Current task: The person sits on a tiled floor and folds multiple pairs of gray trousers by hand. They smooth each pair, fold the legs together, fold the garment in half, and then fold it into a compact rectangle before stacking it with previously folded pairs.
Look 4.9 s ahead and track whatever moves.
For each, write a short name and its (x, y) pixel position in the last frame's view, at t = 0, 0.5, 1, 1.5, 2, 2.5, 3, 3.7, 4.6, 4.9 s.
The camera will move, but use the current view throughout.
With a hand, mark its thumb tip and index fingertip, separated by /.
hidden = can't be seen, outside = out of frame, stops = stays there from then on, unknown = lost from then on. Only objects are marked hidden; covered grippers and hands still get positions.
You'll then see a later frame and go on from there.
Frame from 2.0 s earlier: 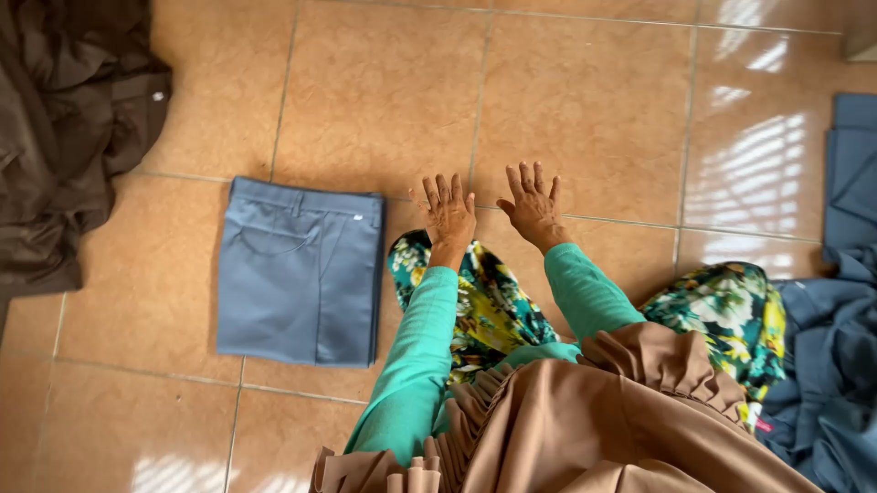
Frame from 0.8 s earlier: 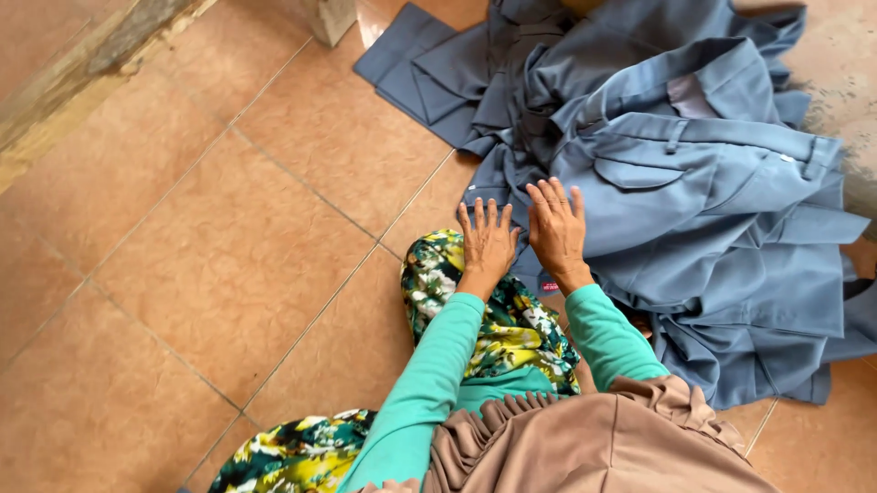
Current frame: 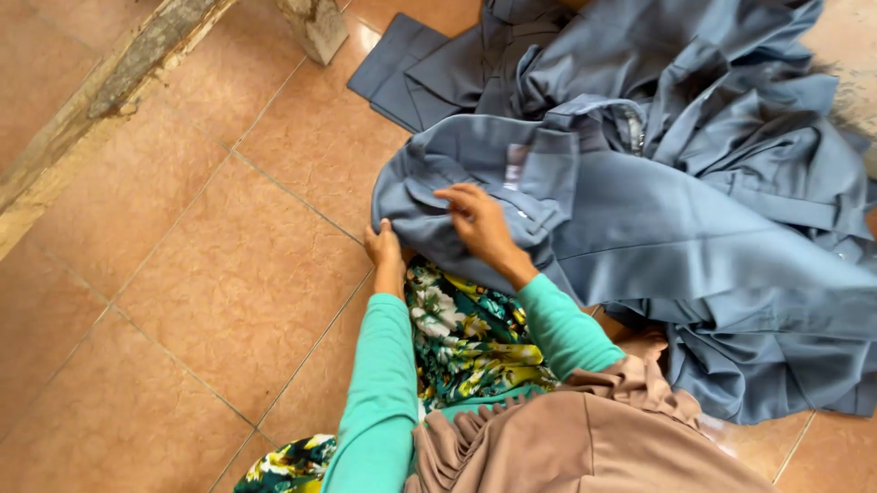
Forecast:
gray trousers with curved pocket flap: (589, 219) (612, 232) (589, 238) (450, 270) (415, 270) (318, 316) (297, 338) (222, 404) (128, 451) (93, 439)
left hand: (381, 217)/(369, 221) (534, 218)/(508, 186) (411, 194)/(411, 195) (285, 348)/(305, 336) (275, 320)/(295, 326) (194, 461)/(211, 472) (285, 370)/(317, 357) (216, 472)/(237, 462) (168, 396)/(195, 379) (156, 412)/(181, 386)
right hand: (453, 212)/(434, 192) (534, 180)/(527, 176) (480, 146)/(469, 142) (315, 346)/(296, 349) (373, 330)/(342, 315) (343, 370)/(318, 366) (307, 386)/(297, 375) (356, 338)/(344, 335) (330, 244)/(306, 246) (313, 245)/(275, 250)

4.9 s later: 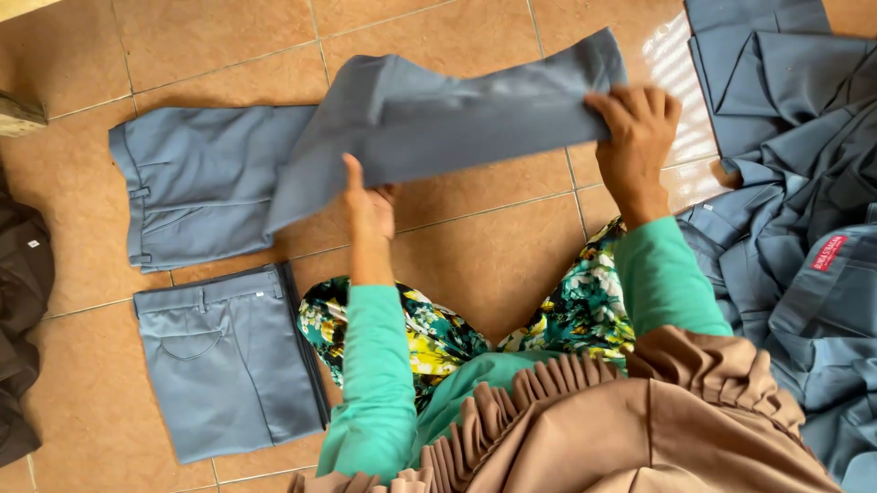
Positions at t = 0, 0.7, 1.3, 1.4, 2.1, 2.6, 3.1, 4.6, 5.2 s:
gray trousers with curved pocket flap: (363, 137) (386, 169) (376, 168) (374, 169) (381, 166) (388, 164) (441, 180) (438, 176) (459, 187)
left hand: (347, 155)/(365, 150) (446, 156)/(449, 149) (437, 122)/(431, 119) (436, 120)/(430, 117) (446, 110)/(437, 90) (455, 198)/(458, 178) (553, 230)/(550, 205) (438, 242)/(437, 224) (535, 273)/(529, 284)
right hand: (617, 120)/(588, 96) (611, 122)/(608, 101) (612, 121)/(623, 113) (604, 147)/(614, 130) (602, 156)/(641, 133) (616, 147)/(619, 138) (614, 126)/(612, 106) (586, 207)/(596, 173) (458, 208)/(463, 165)

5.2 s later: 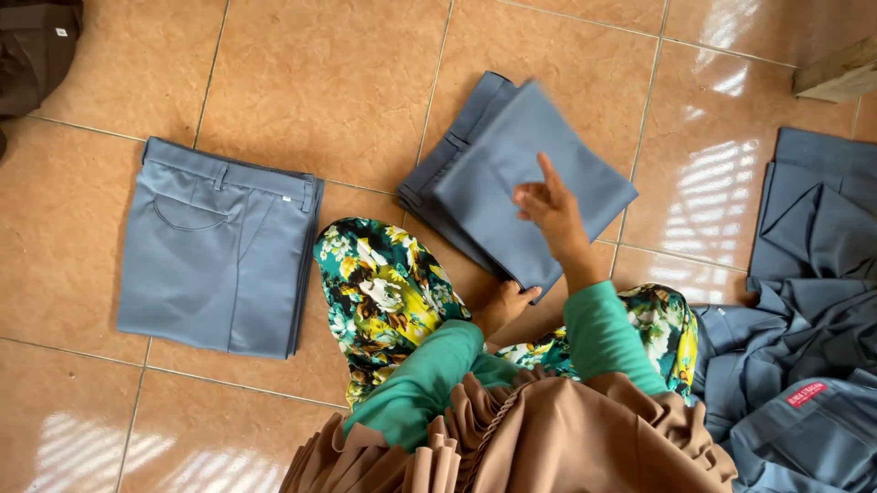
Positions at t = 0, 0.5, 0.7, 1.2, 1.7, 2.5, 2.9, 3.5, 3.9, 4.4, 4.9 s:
gray trousers with curved pocket flap: (518, 178) (534, 187) (545, 188) (536, 189) (532, 196) (511, 169) (526, 196) (513, 210) (521, 198) (159, 215) (226, 250)
left hand: (541, 289)/(527, 298) (521, 259)/(526, 262) (464, 205)/(460, 190) (443, 218)/(424, 200) (462, 235)/(431, 217) (592, 196)/(569, 151) (510, 257)/(482, 274) (500, 267)/(472, 260) (460, 236)/(456, 218) (153, 317)/(133, 303) (240, 327)/(218, 328)
right hand: (521, 194)/(541, 158) (560, 252)/(562, 221) (562, 251)/(569, 218) (538, 273)/(552, 243) (519, 286)/(556, 241) (524, 255)/(510, 252) (536, 253)/(515, 259) (589, 224)/(592, 229) (615, 159)/(619, 171) (264, 136)/(268, 124) (304, 201)/(319, 200)

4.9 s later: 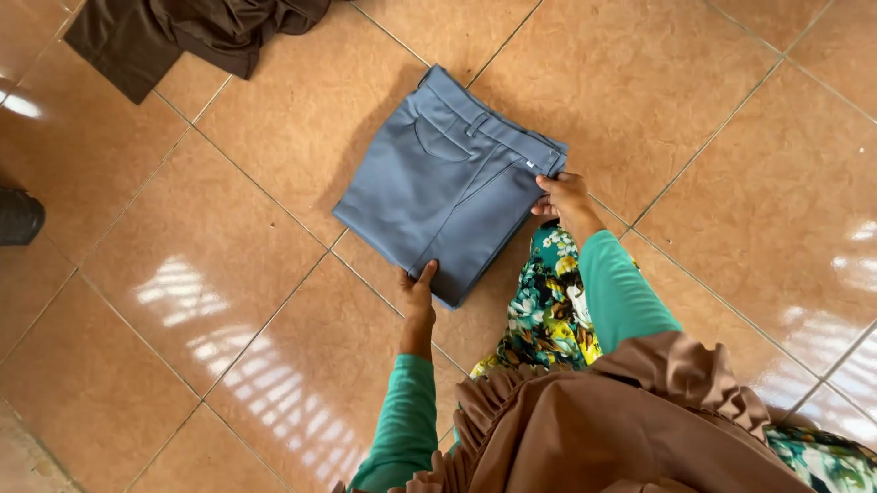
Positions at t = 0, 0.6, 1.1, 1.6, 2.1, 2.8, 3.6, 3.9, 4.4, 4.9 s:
left hand: (435, 256)/(410, 246) (434, 238)/(407, 222) (508, 206)/(492, 178) (584, 188)/(576, 157) (665, 225)/(661, 193) (837, 389)/(848, 358) outside outside outside outside
right hand: (536, 176)/(542, 181) (542, 186)/(563, 143) (516, 206)/(519, 168) (587, 204)/(611, 166) (666, 243)/(701, 215) (843, 405)/outside outside outside outside outside

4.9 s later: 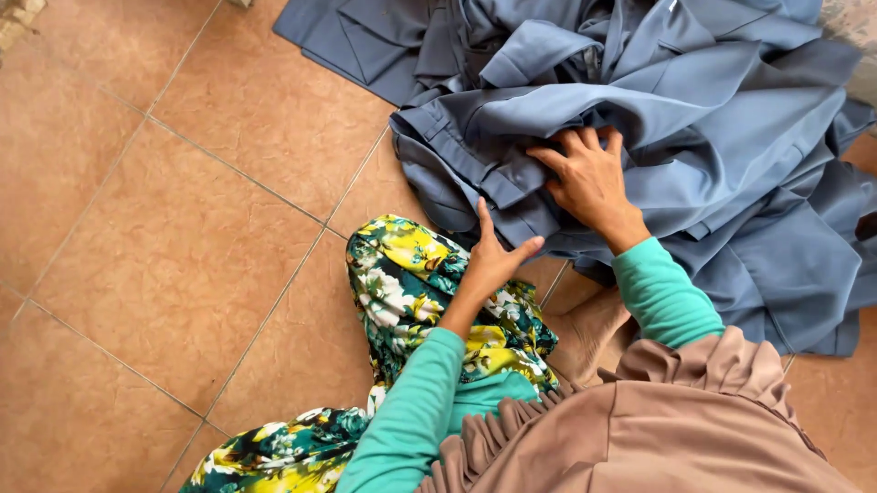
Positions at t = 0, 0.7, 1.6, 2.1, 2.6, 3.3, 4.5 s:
gray trousers with red inner label: (603, 157) (598, 149) (535, 185) (533, 188) (524, 195) (545, 185) (201, 219)
left hand: (540, 237)/(478, 200) (459, 241)/(441, 208) (314, 227)/(306, 211) (340, 259)/(316, 247) (293, 271)/(297, 258) (312, 214)/(278, 200) (1, 382)/outside
right hand: (551, 177)/(534, 153) (512, 204)/(517, 189) (373, 252)/(368, 236) (357, 204)/(363, 196) (350, 286)/(347, 282) (479, 268)/(481, 261) (244, 202)/(249, 210)

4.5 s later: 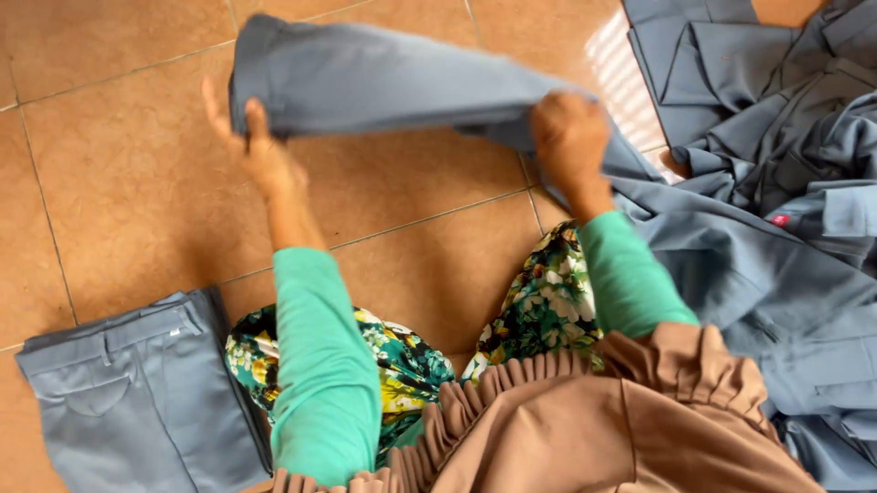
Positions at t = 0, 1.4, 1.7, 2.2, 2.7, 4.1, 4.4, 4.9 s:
gray trousers with red inner label: (493, 96) (372, 196) (353, 206) (343, 196) (298, 147) (350, 195) (341, 196) (334, 188)
left hand: (253, 96)/(204, 82) (234, 216)/(251, 227) (228, 248)/(251, 261) (265, 200)/(295, 206) (94, 162)/(118, 151) (439, 253)/(433, 234) (453, 233)/(458, 240) (396, 237)/(399, 244)
right hand: (549, 113)/(543, 122) (468, 227)/(467, 229) (453, 220)/(448, 218) (485, 243)/(468, 219) (554, 77)/(553, 73) (564, 177)/(579, 162) (520, 106)/(519, 97) (551, 185)/(551, 176)

